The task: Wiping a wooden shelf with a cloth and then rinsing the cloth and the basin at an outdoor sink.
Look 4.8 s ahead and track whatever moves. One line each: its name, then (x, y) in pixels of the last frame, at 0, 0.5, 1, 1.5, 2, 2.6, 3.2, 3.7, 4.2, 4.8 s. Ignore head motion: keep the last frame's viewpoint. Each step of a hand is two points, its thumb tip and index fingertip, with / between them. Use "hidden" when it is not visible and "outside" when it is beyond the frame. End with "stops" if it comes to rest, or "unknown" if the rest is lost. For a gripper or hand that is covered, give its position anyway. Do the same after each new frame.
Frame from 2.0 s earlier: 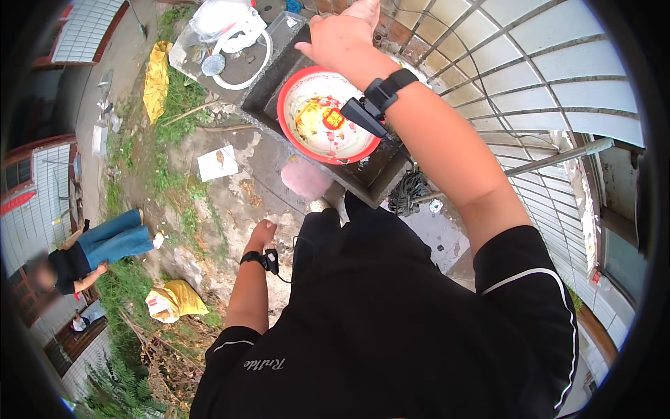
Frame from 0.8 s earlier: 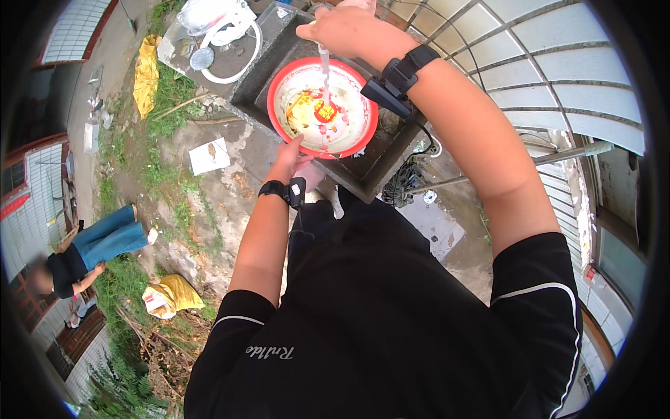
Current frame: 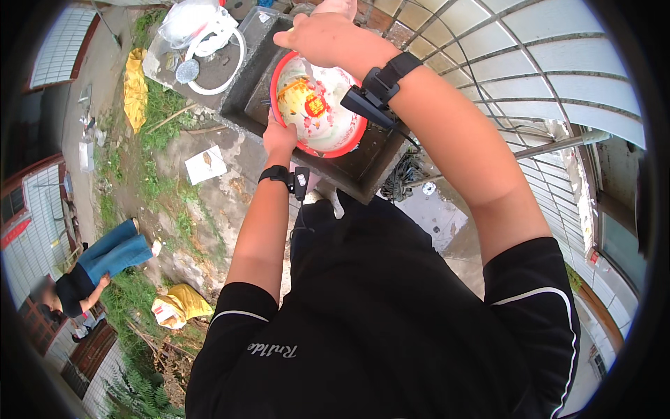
red-rimmed enamel basin: (318, 104) (317, 112) (332, 111) (281, 100) (268, 106) (246, 104) (223, 113) (288, 108) (319, 113) (324, 109)
left hand: (290, 127)/(273, 108) (277, 132)/(269, 120) (294, 147)/(292, 143) (250, 148)/(244, 136) (218, 106)/(212, 95) (191, 82)/(178, 68) (168, 94)/(155, 91) (235, 118)/(232, 117) (282, 126)/(281, 118) (281, 125)/(268, 121)
right hand: (315, 50)/(286, 42) (314, 49)/(283, 49) (310, 47)/(285, 47) (294, 51)/(277, 45) (275, 47)/(280, 41) (289, 48)/(278, 43) (305, 51)/(274, 42) (299, 49)/(277, 37) (290, 48)/(290, 41) (288, 49)/(290, 35)

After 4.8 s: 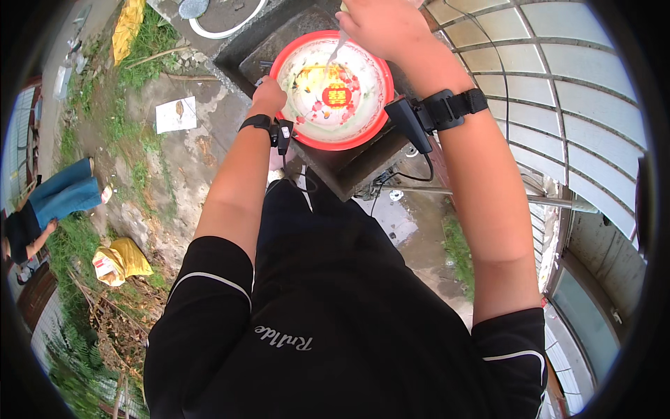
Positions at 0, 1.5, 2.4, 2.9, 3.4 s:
yellow tap knob: (344, 7) hidden outside stops
left hand: (279, 92)/(266, 84) (200, 241)/(202, 240) (210, 218)/(211, 217) (208, 192)/(210, 190) (134, 230)/(143, 235)
right hand: (347, 12)/outside (357, 17)/outside (410, 239)/(416, 233) (384, 162)/(384, 162) (418, 195)/(420, 197)

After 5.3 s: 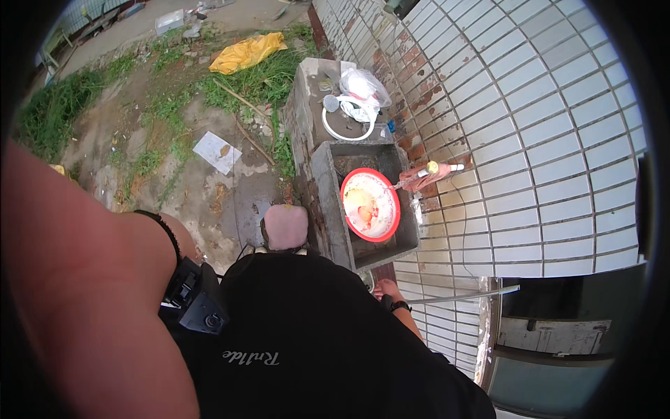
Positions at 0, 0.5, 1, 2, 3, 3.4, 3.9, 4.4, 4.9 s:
right hand: (379, 287)/(376, 290) (370, 280)/(369, 280) (365, 252)/(364, 246) (359, 288)/(356, 292) (358, 265)/(357, 269) (360, 256)/(359, 258) (366, 274)/(364, 275) (364, 260)/(361, 266) (362, 265)/(362, 269)

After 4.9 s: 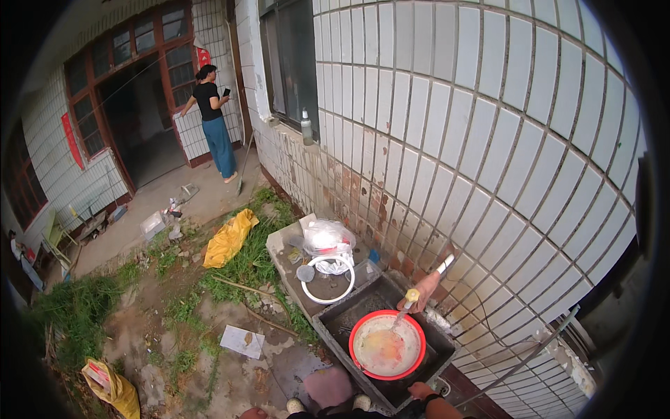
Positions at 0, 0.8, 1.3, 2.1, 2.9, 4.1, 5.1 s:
left hand: (266, 416)/(260, 411) (244, 390)/(243, 393) (267, 388)/(264, 390) (270, 385)/(266, 385) (284, 388)/(279, 398) (286, 387)/(281, 387) (282, 397)/(278, 403)
right hand: (405, 392)/(408, 395) (383, 415)/(387, 418) (391, 418)/outside (396, 392)/(396, 392) (402, 373)/(403, 375) (409, 396)/(410, 402) (399, 391)/(404, 395)

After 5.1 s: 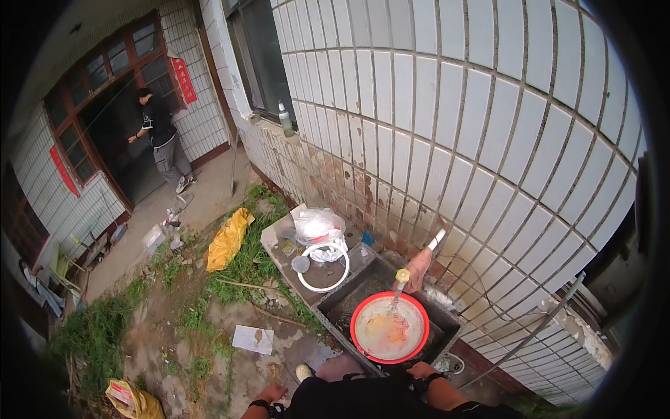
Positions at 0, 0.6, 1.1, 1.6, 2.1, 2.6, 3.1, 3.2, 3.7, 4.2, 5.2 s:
left hand: (289, 388)/(287, 395) (294, 384)/(291, 389) (291, 393)/(290, 398) (292, 396)/(291, 401) (293, 394)/(292, 399) (288, 388)/(289, 394) (289, 394)/(288, 398) (290, 393)/(288, 397) (285, 386)/(284, 390) (278, 372)/(275, 376) (368, 330)/(360, 319)
right hand: (406, 372)/(412, 376) (410, 372)/(414, 373) (407, 371)/(413, 373) (405, 369)/(410, 373) (407, 368)/(411, 372) (410, 372)/(414, 371) (410, 293)/(413, 272) (408, 288)/(402, 270) (399, 272)/(409, 268) (402, 270)/(416, 276) (420, 347)/(431, 344)

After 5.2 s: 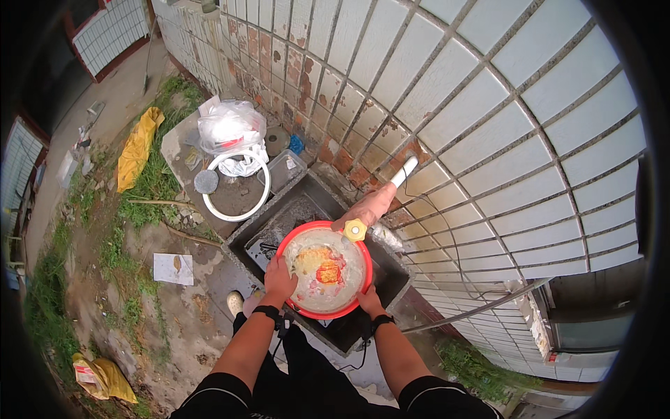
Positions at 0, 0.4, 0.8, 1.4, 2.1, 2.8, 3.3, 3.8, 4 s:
red-rimmed enamel basin: (323, 269) (321, 269) (323, 268) (311, 297) (276, 306) (277, 306) (282, 302) (281, 312) (280, 323)
left hand: (293, 275)/(281, 259) (277, 264)/(270, 261) (279, 266)/(271, 262) (259, 294)/(252, 296) (226, 307)/(222, 305) (225, 301)/(225, 299) (232, 298)/(233, 294) (223, 309)/(225, 301) (221, 318)/(221, 310)
right hand: (357, 292)/(369, 286) (361, 271)/(367, 274) (369, 266)/(372, 275) (370, 283)/(372, 293) (336, 292)/(339, 301) (333, 290)/(338, 295) (333, 283)/(336, 288) (335, 290)/(336, 291) (339, 303)/(339, 303)

